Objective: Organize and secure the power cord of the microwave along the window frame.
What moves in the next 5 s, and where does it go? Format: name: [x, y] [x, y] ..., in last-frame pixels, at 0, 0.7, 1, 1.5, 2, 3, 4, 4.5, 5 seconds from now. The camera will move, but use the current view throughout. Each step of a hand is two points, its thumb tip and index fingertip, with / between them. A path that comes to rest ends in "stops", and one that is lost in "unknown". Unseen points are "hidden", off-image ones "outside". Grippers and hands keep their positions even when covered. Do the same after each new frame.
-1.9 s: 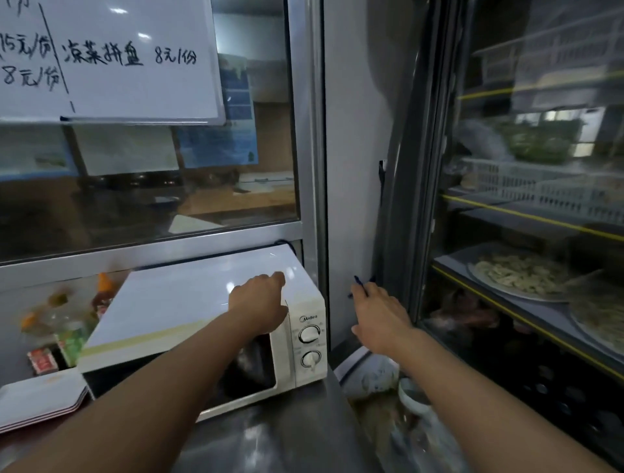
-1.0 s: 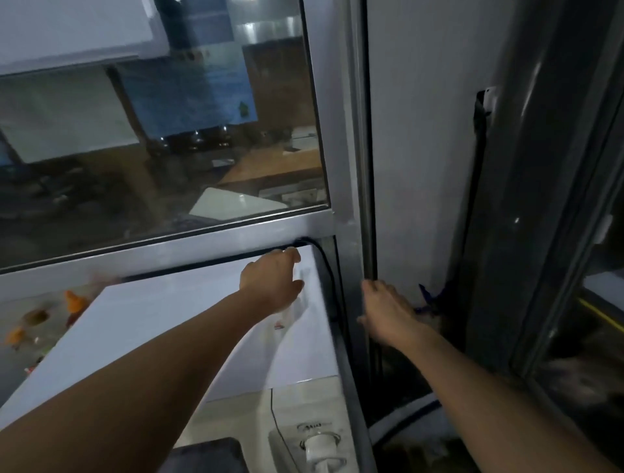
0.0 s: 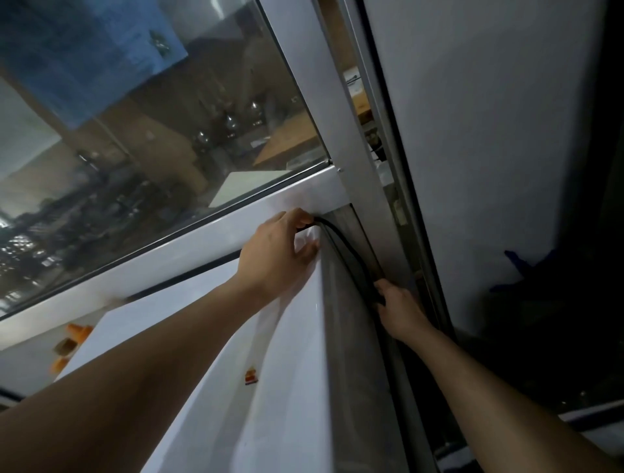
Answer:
black microwave power cord: [349, 248] [394, 222] [417, 202] [398, 180] [408, 91] hidden hidden hidden outside
left hand: [318, 237]/[312, 218] [353, 229]/[345, 199] [388, 206]/[388, 182] [349, 165]/[347, 165] [322, 125]/[324, 86] outside [352, 46]/[302, 49] [319, 36]/[318, 40] [330, 70]/[328, 71]
right hand: [380, 302]/[375, 284] [449, 249]/[451, 258] [446, 214]/[441, 214] [424, 227]/[418, 215] [448, 154]/[448, 169] unknown

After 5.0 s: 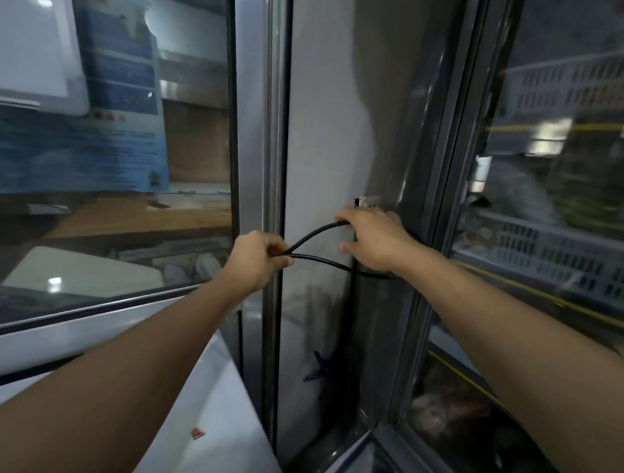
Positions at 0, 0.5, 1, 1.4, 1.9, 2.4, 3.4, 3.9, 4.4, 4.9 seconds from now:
black microwave power cord: [327, 228] [303, 252] [310, 292] [251, 291] [250, 291] [238, 293] [232, 311] stops
left hand: [291, 258]/[289, 257] [243, 285]/[240, 285] [239, 287]/[235, 288] [235, 290]/[239, 287] [200, 304]/[199, 299] [191, 304]/[186, 294] [190, 309]/[181, 302] [178, 320]/[169, 312] [173, 319]/[162, 313] [169, 321]/[160, 313]
right hand: [340, 240]/[336, 215] [339, 245]/[336, 247] [258, 294]/[264, 275] [261, 295]/[270, 295] [262, 302]/[268, 308] [246, 313]/[247, 321] [236, 340]/[241, 348] [241, 372]/[233, 355] [247, 364]/[239, 344] [242, 359]/[242, 330]

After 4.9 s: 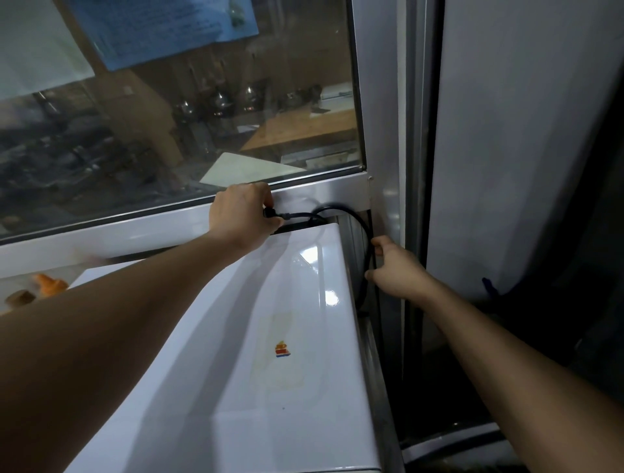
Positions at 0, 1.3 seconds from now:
left hand: [280, 215]/[270, 206] [274, 231]/[275, 220]

